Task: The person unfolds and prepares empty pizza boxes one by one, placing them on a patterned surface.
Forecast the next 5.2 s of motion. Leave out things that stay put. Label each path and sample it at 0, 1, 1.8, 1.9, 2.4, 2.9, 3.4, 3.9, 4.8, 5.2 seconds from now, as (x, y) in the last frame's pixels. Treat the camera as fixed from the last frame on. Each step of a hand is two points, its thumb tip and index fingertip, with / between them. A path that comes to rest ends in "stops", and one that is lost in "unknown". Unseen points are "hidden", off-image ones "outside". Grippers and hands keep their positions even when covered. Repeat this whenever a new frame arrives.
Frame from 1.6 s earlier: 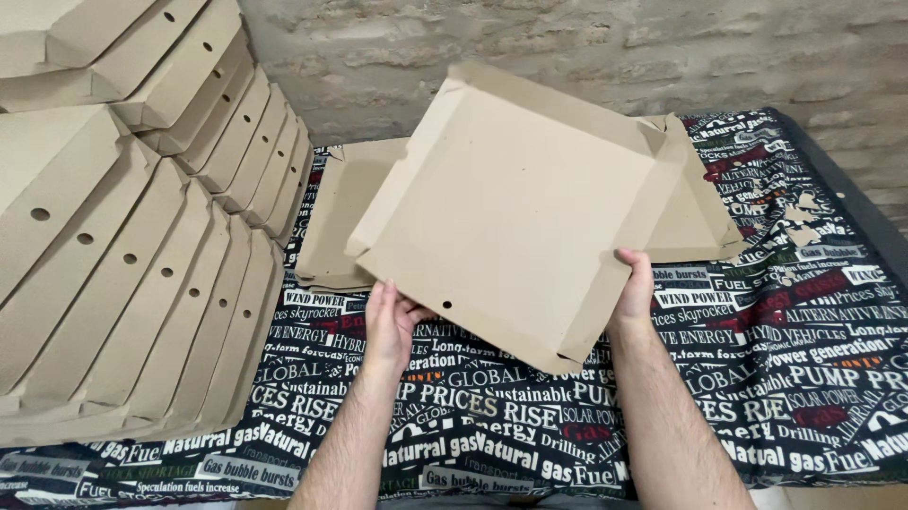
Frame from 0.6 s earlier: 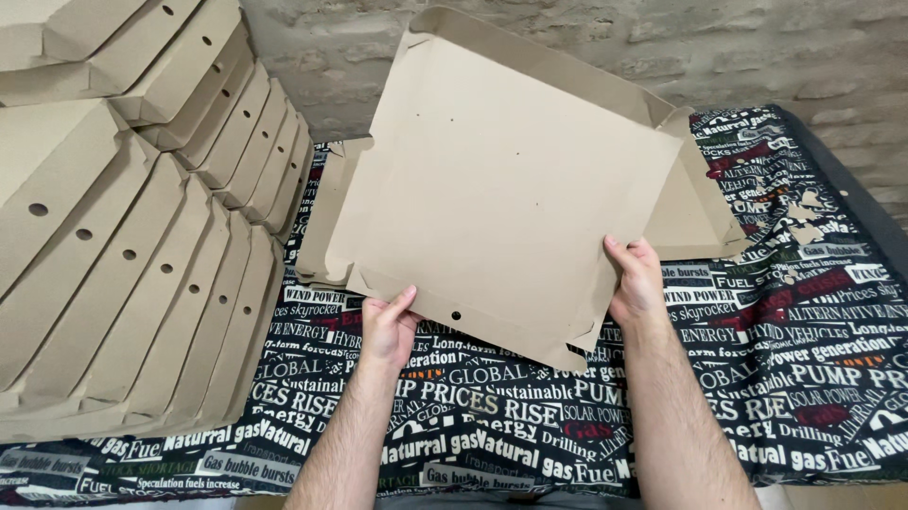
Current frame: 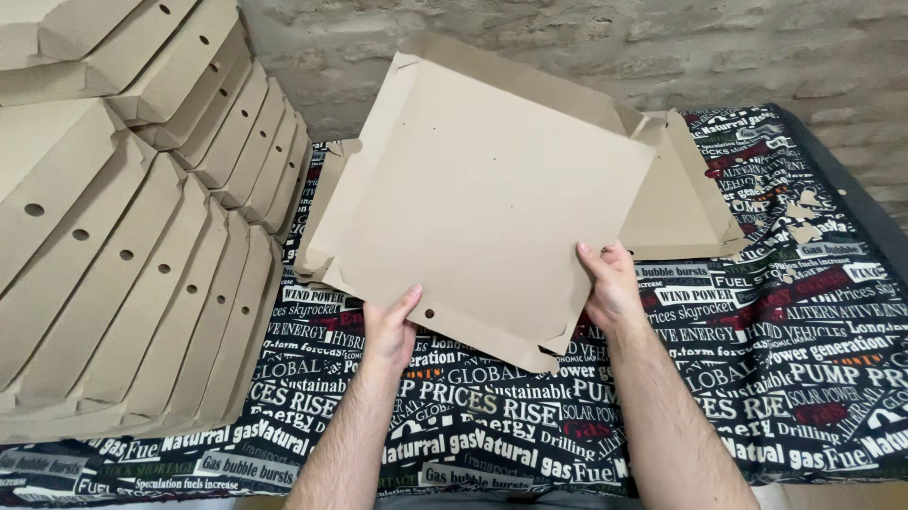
flattened cardboard pizza box lid: (480, 203) (448, 258) (371, 225) (373, 222) (377, 225) (378, 227) (378, 229) (378, 230) (384, 228) (387, 209)
flattened cardboard pizza box lid: (678, 198) (678, 198) (617, 189) (613, 193) (701, 212) (699, 211) (672, 248) (692, 237) (627, 201) (652, 199)
left hand: (421, 284)/(408, 267) (358, 277)/(345, 266) (325, 282)/(304, 282) (325, 280)/(304, 279) (336, 283)/(318, 273) (332, 277)/(309, 278) (334, 279)/(312, 278) (331, 280)/(312, 279) (334, 279)/(314, 283) (344, 270)/(333, 265)
right hand: (585, 242)/(589, 235) (649, 248)/(659, 233) (566, 266)/(565, 267) (580, 280)/(578, 277) (879, 290)/(864, 286) (561, 254)/(583, 244) (687, 375)/(665, 362) (647, 315)/(645, 287) (665, 292)/(636, 257) (558, 292)/(553, 286)

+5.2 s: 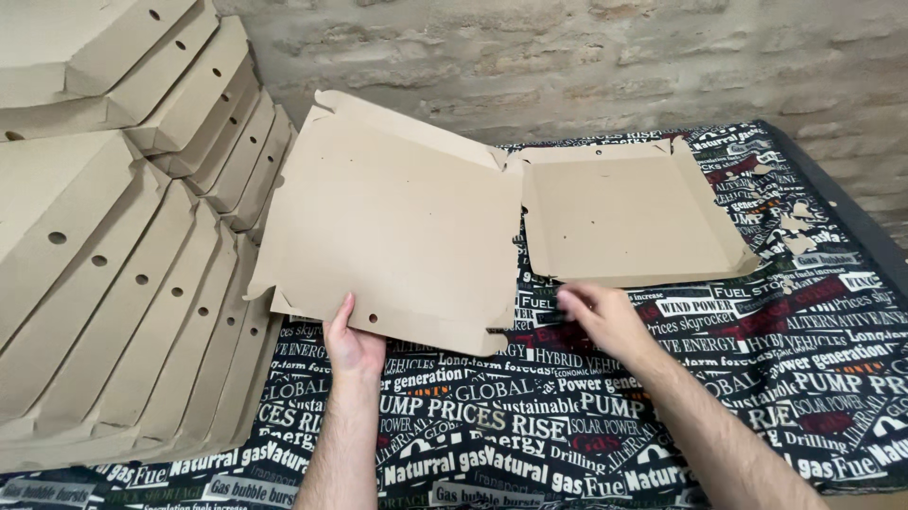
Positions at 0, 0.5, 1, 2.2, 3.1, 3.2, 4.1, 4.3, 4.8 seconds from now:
flattened cardboard pizza box lid: (389, 227) (502, 317) (642, 169) (605, 219) (616, 218) stops
cardboard pizza box lid with vent hole: (54, 205) (54, 205) (54, 205) (54, 205) outside outside (328, 298) (430, 316) (450, 332)
left hand: (348, 286)/(337, 282) (384, 303)/(375, 290) (372, 295)/(378, 284) (386, 301)/(384, 300) outside outside (434, 467)/(437, 436) (543, 446)/(547, 421) (526, 425)/(532, 415)
right hand: (558, 304)/(553, 298) (592, 245)/(588, 240) (694, 253)/(692, 248) (592, 295)/(600, 297) (587, 281)/(593, 289) (587, 283)/(594, 289) (595, 317)/(584, 309) (621, 307)/(580, 289) (550, 345)/(554, 319)

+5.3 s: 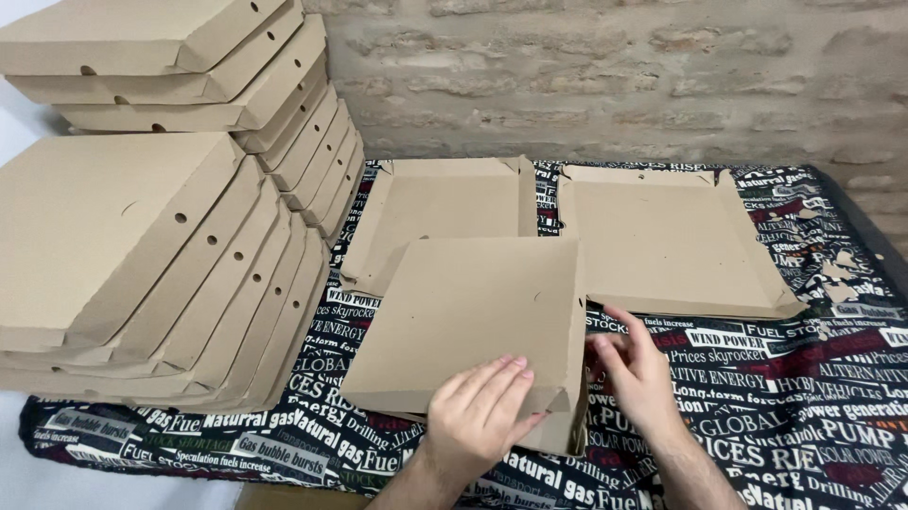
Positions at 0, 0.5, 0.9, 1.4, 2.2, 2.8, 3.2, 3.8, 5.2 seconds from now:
cardboard pizza box lid with vent hole: (475, 319) (335, 203) (285, 189) (608, 266) (747, 261) stops
cardboard pizza box base tray: (546, 432) (465, 348) (480, 356) (480, 356) (463, 347) (461, 317) (547, 227) (519, 224) (586, 229)
left hand: (550, 405)/(529, 372) (301, 304)/(220, 290) (152, 368)/(126, 346) (413, 273)/(438, 257) (514, 457)/(514, 472) (507, 424)/(513, 421) (522, 327)/(506, 290) (428, 274)/(424, 266) (549, 342)/(542, 334)
right hand: (601, 336)/(601, 307) (566, 382)/(564, 363) (561, 362)/(560, 336) (672, 314)/(680, 289) (619, 368)/(605, 363) (550, 309)/(551, 314) (605, 278)/(605, 276) (694, 276)/(623, 261) (599, 278)/(607, 270)

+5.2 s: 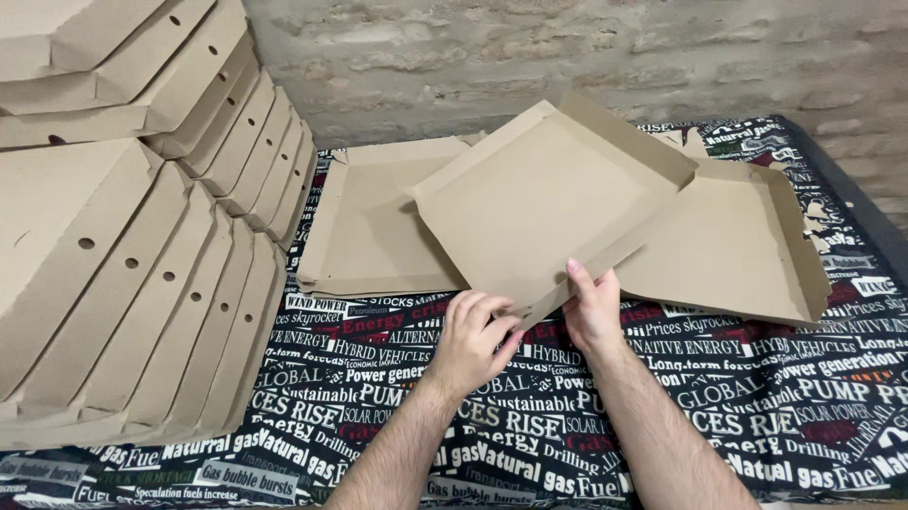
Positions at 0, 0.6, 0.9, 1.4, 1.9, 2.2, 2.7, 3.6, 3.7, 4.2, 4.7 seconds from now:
cardboard pizza box lid with vent hole: (724, 244) (724, 244) (724, 244) (724, 244) (724, 244) (724, 244) (724, 244) (696, 231) (686, 227) (520, 241) (519, 243)
cardboard pizza box base tray: (553, 205) (538, 207) (496, 208) (511, 260) (482, 260) (473, 218) (382, 221) (361, 222) stops
left hand: (523, 330)/(515, 322) (448, 285)/(431, 268) (406, 274)/(396, 267) (391, 276)/(383, 269) (307, 277)/(371, 243) (419, 277)/(401, 262) (382, 272)/(373, 274) (397, 275)/(403, 290) (419, 278)/(423, 292) (449, 281)/(451, 272) (402, 286)/(404, 271)
right hand: (570, 256)/(578, 246) (580, 273)/(580, 254) (636, 259)/(587, 232) (645, 252)/(611, 249) (599, 258)/(600, 238) (589, 250)/(594, 223) (577, 259)/(573, 252) (629, 281)/(621, 273) (614, 269)/(608, 256) (497, 325)/(491, 319) (649, 243)/(650, 239)

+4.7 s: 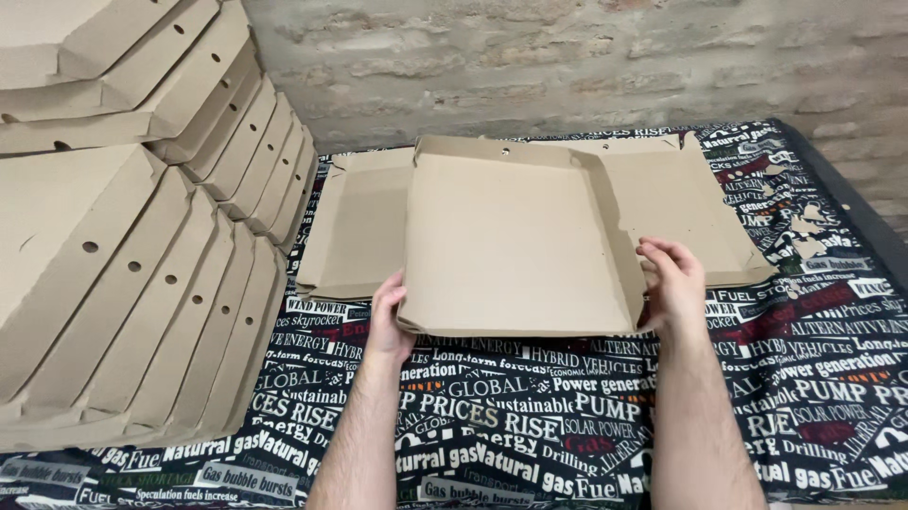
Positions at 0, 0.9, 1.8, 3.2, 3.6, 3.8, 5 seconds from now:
cardboard pizza box lid with vent hole: (518, 241) (535, 232) (543, 214) (521, 249) (519, 229) (540, 217) (546, 243)
left hand: (403, 287)/(406, 273) (361, 271)/(411, 265) (460, 280)/(475, 298) (412, 269)/(416, 273) (428, 275)/(417, 273) (474, 301)/(444, 270) (390, 270)/(406, 269)
right hand: (647, 244)/(648, 240) (638, 241)/(620, 246) (567, 261)/(583, 257) (702, 240)/(632, 228) (581, 264)/(583, 255) (593, 259)/(596, 251) (664, 229)/(635, 233)

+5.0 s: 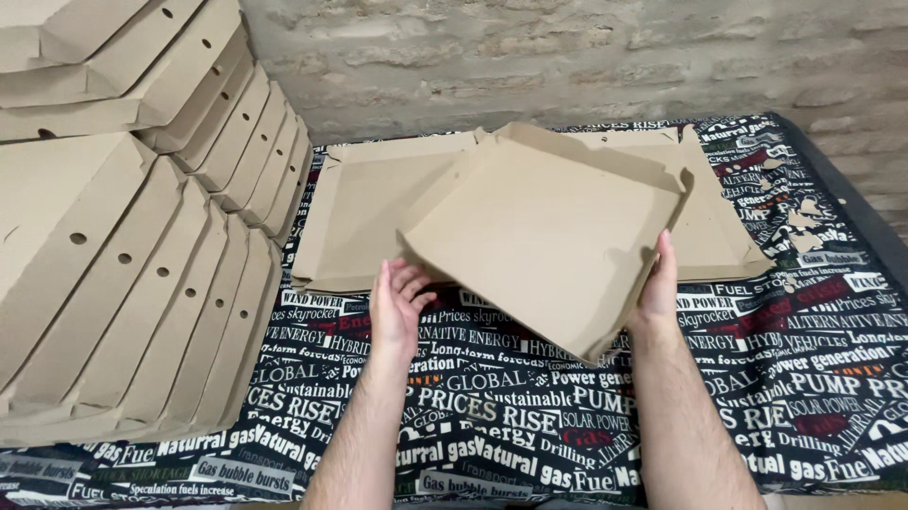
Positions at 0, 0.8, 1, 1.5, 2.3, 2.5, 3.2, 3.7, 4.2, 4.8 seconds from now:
cardboard pizza box lid with vent hole: (546, 237) (509, 201) (528, 196) (554, 193) (575, 188) (566, 204) (525, 211) (541, 206) (552, 199) (551, 215)
left hand: (387, 263)/(403, 261) (398, 266)/(401, 268) (445, 279)/(440, 264) (503, 318)/(492, 316) (496, 325)/(487, 321) (417, 270)/(418, 270) (408, 269)/(411, 269) (480, 303)/(453, 280) (505, 322)/(499, 317) (358, 263)/(382, 265)
right hand: (664, 223)/(634, 227) (696, 238)/(614, 222) (585, 258)/(582, 244) (587, 253)/(593, 248) (616, 243)/(622, 242) (657, 231)/(643, 241) (711, 239)/(625, 206) (596, 255)/(603, 247) (595, 249)/(604, 245) (652, 242)/(657, 231)

